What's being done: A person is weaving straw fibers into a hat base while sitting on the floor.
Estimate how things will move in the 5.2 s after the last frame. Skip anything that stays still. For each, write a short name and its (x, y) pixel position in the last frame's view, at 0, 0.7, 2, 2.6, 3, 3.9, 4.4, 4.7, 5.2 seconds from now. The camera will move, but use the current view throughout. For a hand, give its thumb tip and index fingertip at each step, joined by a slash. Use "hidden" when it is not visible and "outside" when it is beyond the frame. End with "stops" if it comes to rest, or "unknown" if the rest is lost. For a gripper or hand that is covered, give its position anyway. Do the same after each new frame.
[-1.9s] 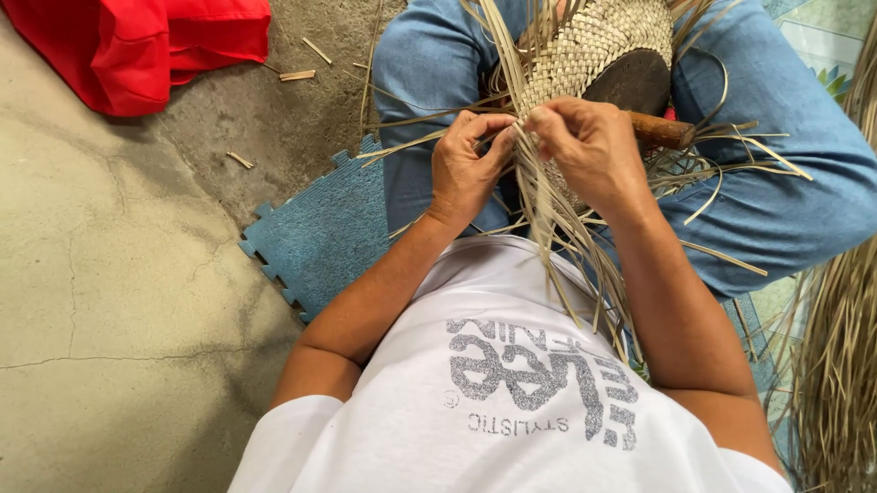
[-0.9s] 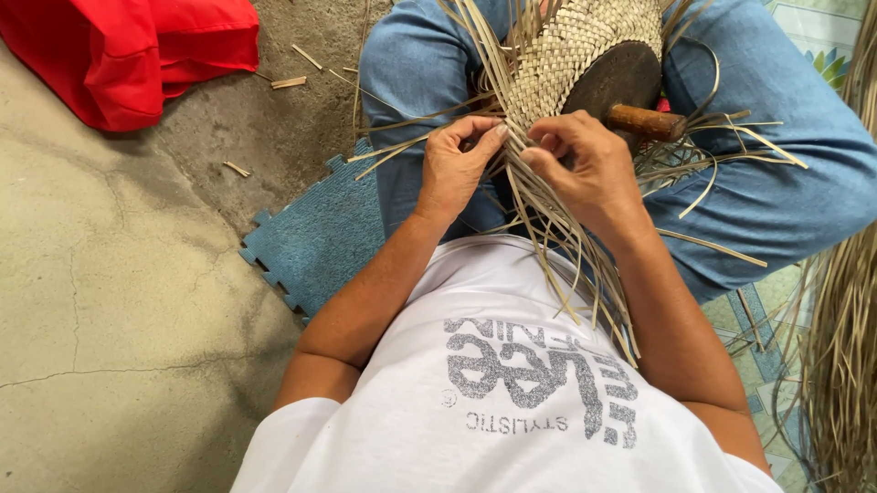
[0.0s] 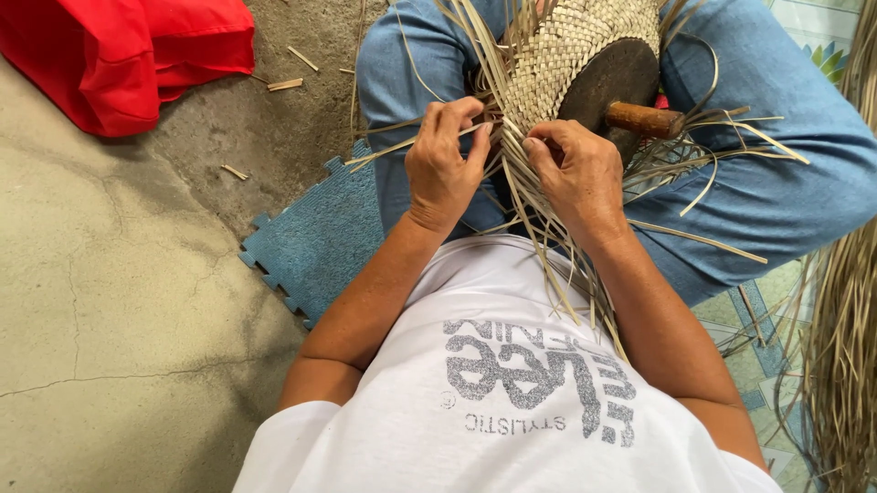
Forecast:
woven straw hat on wooden mold: (578, 71) (586, 70) (583, 64) (582, 61) (572, 62) (574, 64) (547, 56) (560, 56) (543, 62)
left hand: (487, 125)/(483, 108) (499, 127)/(501, 118) (503, 102)/(512, 98) (500, 106)/(487, 98) (488, 111)/(491, 113) (394, 174)/(401, 168) (462, 111)/(453, 113) (472, 113)/(475, 101) (460, 113)/(464, 107)
right hand: (531, 142)/(531, 143) (530, 116)/(523, 107) (527, 151)/(515, 136) (501, 108)/(497, 96) (520, 123)/(491, 108) (505, 90)/(501, 81) (514, 96)/(503, 86) (496, 97)/(492, 82) (469, 90)/(470, 86)

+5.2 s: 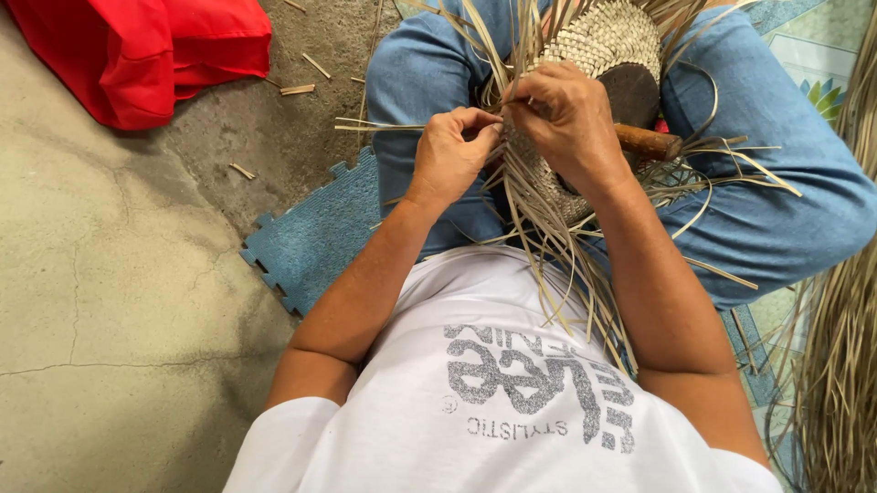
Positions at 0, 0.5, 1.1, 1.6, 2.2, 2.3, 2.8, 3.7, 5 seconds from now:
left hand: (496, 131)/(499, 125) (494, 125)/(504, 123) (494, 125)/(494, 115) (499, 119)/(502, 116) (504, 118)/(496, 110) (501, 109)/(500, 115) (481, 131)/(494, 125) (497, 129)/(505, 114) (502, 121)/(506, 118)
right hand: (509, 110)/(512, 106) (508, 139)/(520, 147) (505, 95)/(511, 89) (523, 160)/(500, 153) (500, 136)/(494, 125) (480, 162)/(473, 152) (532, 145)/(516, 124) (506, 113)/(510, 100) (506, 94)/(518, 96)

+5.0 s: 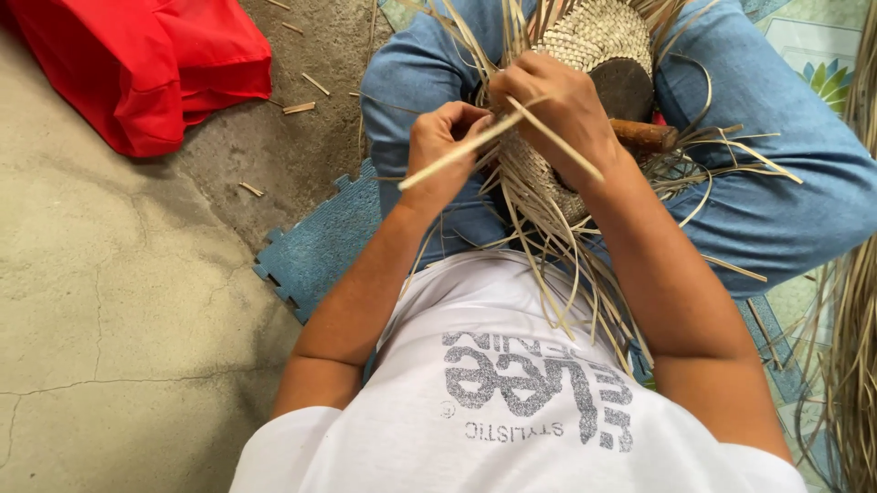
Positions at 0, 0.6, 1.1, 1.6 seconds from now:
left hand: (487, 125)/(491, 122) (492, 129)/(497, 120) (507, 126)/(508, 128) (493, 131)/(495, 122)
right hand: (489, 98)/(501, 100) (507, 136)/(503, 117) (509, 112)/(503, 105) (497, 104)/(505, 97)

